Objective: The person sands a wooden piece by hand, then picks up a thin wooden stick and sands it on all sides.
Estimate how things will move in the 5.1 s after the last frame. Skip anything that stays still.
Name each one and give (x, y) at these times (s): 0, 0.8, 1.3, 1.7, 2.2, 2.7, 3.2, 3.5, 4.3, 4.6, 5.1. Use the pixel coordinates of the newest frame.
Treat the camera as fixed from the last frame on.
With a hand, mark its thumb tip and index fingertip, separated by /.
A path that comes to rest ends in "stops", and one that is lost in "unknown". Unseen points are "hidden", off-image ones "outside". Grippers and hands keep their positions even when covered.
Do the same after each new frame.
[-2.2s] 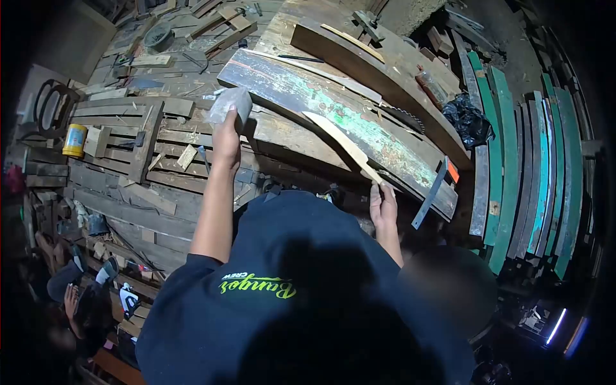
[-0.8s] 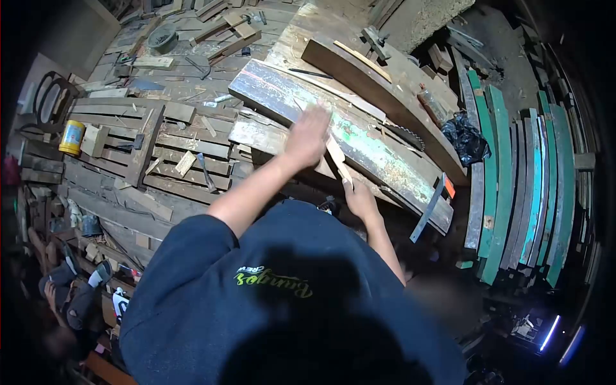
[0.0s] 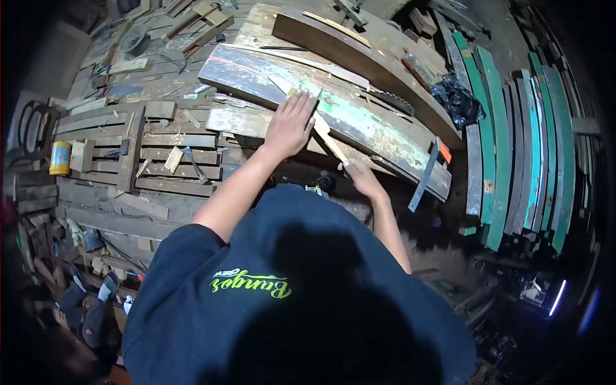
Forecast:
gray sandpaper block: (306, 102) (305, 102) (316, 111) (260, 76) (208, 74) (243, 85) (229, 70) (365, 111) (316, 62) (323, 68) (322, 70)
pale knife-shaped wooden piece: (319, 125) (318, 126) (317, 126) (323, 119) (333, 73) (351, 61) (343, 64) (322, 66) (329, 77) (333, 81) (333, 84)
left hand: (314, 118)/(311, 95) (314, 119)/(311, 96) (320, 128)/(321, 105) (259, 79)/(271, 78) (171, 87)/(205, 58) (205, 84)/(237, 61) (251, 103)/(255, 85) (365, 140)/(375, 95) (336, 102)/(340, 55) (338, 108)/(347, 62) (331, 108)/(333, 62)
right hand: (345, 162)/(342, 169) (349, 168)/(342, 166) (339, 160)/(336, 160) (360, 163)/(361, 148) (373, 154)/(370, 143) (387, 151)/(376, 142) (379, 147)/(358, 145) (362, 142)/(349, 137) (367, 143)/(358, 129) (371, 143)/(360, 137) (370, 146)/(360, 136)

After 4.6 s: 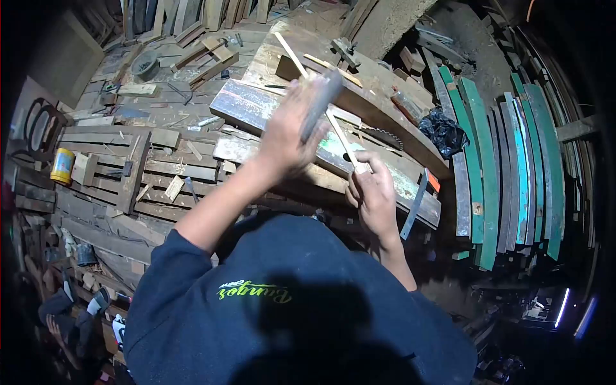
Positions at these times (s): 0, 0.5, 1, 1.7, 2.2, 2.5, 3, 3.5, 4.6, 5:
gray sandpaper block: (321, 102) (321, 104) (338, 130) (347, 129) (336, 115) (341, 129) (349, 129) (342, 133) (238, 75) (211, 95)
pale knife-shaped wooden piece: (329, 114) (329, 116) (319, 95) (315, 91) (316, 84) (321, 90) (323, 91) (321, 95) (313, 126) (342, 119)
left hand: (333, 135)/(340, 97) (327, 136)/(329, 98) (338, 151)/(344, 111) (341, 150)/(356, 116) (325, 139)/(348, 109) (331, 140)/(354, 113) (335, 142)/(354, 113) (332, 144)/(354, 118) (251, 89)/(254, 100) (180, 96)/(203, 76)
right hand: (360, 164)/(351, 160) (360, 166)/(351, 159) (359, 164)/(351, 157) (354, 158)/(351, 149) (359, 156)/(353, 149) (361, 155)/(354, 141) (364, 157)/(361, 141) (365, 163)/(358, 154) (363, 178)/(357, 168) (386, 173)/(384, 161)

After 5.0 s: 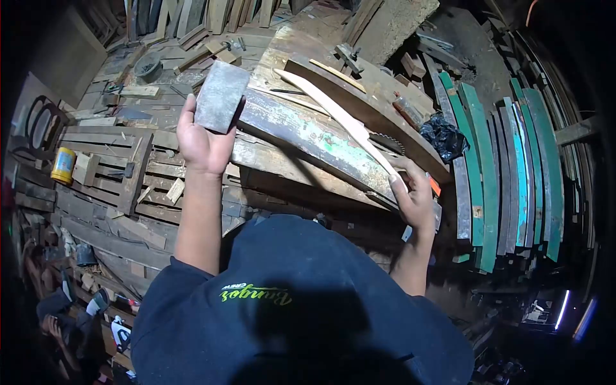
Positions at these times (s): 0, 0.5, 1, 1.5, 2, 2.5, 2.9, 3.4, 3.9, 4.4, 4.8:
gray sandpaper block: (221, 96) (210, 95) (227, 102) (294, 143) (249, 116) (338, 150) (351, 164) (343, 177) (367, 171) (342, 154) (345, 150)
pale knife-shaped wooden piece: (348, 123) (342, 126) (373, 135) (327, 175) (321, 166) (374, 177) (367, 173) (370, 182) (373, 194) (360, 201) (363, 203)
left hand: (190, 97)/(214, 78) (193, 100)/(216, 82) (210, 102)/(234, 87) (274, 139)/(287, 133) (238, 117)/(259, 108) (337, 155)/(344, 153) (347, 170)/(350, 170) (332, 173)/(339, 166) (354, 161)/(360, 159) (328, 144)/(338, 141) (334, 141)/(339, 136)
right hand: (391, 176)/(389, 164) (391, 180)/(387, 166) (406, 191)/(407, 178) (366, 181)/(365, 171) (347, 176)/(344, 166) (382, 181)/(381, 167) (367, 205)/(363, 189) (384, 196)/(378, 190) (374, 202)/(376, 192) (375, 219)/(372, 216) (380, 225)/(375, 226)

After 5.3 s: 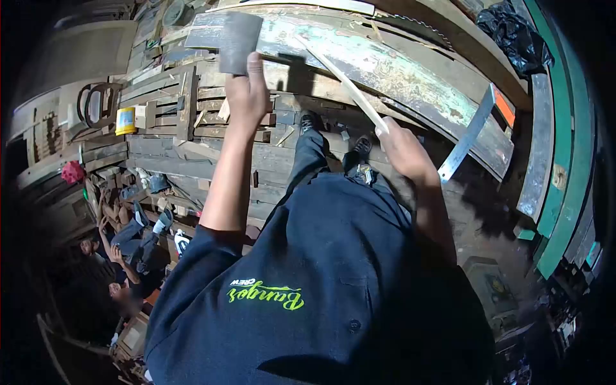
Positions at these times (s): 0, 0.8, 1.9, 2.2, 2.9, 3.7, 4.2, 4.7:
gray sandpaper block: (240, 42) (320, 44) (257, 68) (261, 61) (260, 68) (305, 40) (293, 35) (326, 59)
pale knife-shaped wooden piece: (350, 89) (349, 94) (337, 87) (341, 88) (342, 88) (342, 91) (342, 87) (354, 93)
left hand: (258, 52)/(261, 48) (332, 56)/(318, 32) (274, 74)/(263, 69) (277, 70)/(269, 63) (275, 76)/(272, 75) (316, 60)/(309, 31) (313, 50)/(300, 30) (338, 75)/(329, 49)
right hand: (382, 132)/(385, 130) (370, 124)/(376, 126) (363, 129)/(372, 129) (364, 127)/(370, 126) (364, 128)/(367, 126) (365, 121)/(367, 130) (368, 117)/(371, 123) (368, 115)/(369, 120)

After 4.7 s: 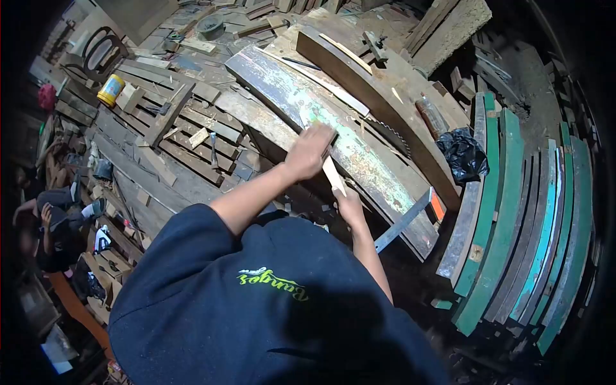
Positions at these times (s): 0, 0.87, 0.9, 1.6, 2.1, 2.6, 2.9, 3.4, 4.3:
gray sandpaper block: (325, 136) (266, 121) (265, 118) (229, 76) (225, 61) (268, 63) (266, 60) (267, 65) (269, 68)
pale knife-shaped wooden piece: (329, 167) (318, 121) (316, 118) (276, 85) (277, 89) (278, 96) (279, 93) (277, 97) (280, 99)
left hand: (328, 150)/(331, 129) (270, 129)/(267, 119) (269, 127)/(267, 116) (231, 80)/(238, 89) (230, 66)/(234, 63) (270, 71)/(269, 57) (267, 67)/(265, 56) (267, 69)/(268, 60) (273, 69)/(271, 61)
right hand: (334, 187)/(332, 191) (337, 153)/(325, 156) (334, 149)/(323, 151) (287, 117)/(294, 100) (284, 117)/(293, 109) (285, 120)/(292, 125) stops

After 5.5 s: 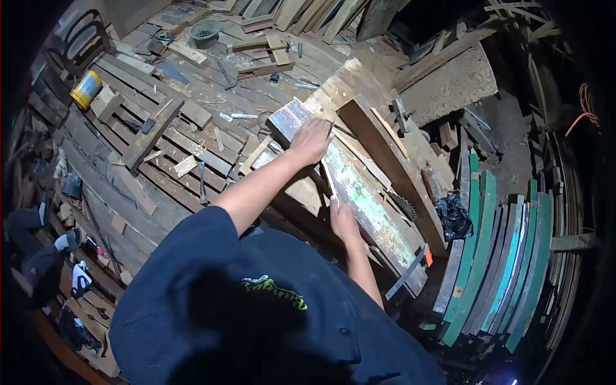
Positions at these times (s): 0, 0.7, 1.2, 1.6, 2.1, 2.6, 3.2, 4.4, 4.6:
gray sandpaper block: (326, 128) (327, 132) (322, 139) (322, 141) (322, 141) (322, 140) (321, 142) (324, 131) (325, 137)
pale knife-shaped wooden piece: (325, 168) (326, 170) (323, 184) (323, 185) (324, 184) (324, 184) (322, 180) (323, 171) (325, 173)
left hand: (331, 137)/(328, 124) (333, 141)/(329, 127) (326, 154)/(327, 136) (325, 154)/(327, 135) (326, 154)/(327, 137) (326, 154)/(326, 137) (320, 155)/(326, 136) (330, 140)/(328, 126) (330, 145)/(328, 128)
right hand: (334, 198)/(332, 206) (334, 199)/(333, 207) (353, 248)/(358, 242) (325, 294)/(321, 294) (325, 292)/(321, 292) (326, 292)/(322, 293) (321, 219)/(337, 204) (329, 197)/(327, 200) (332, 195)/(329, 201)

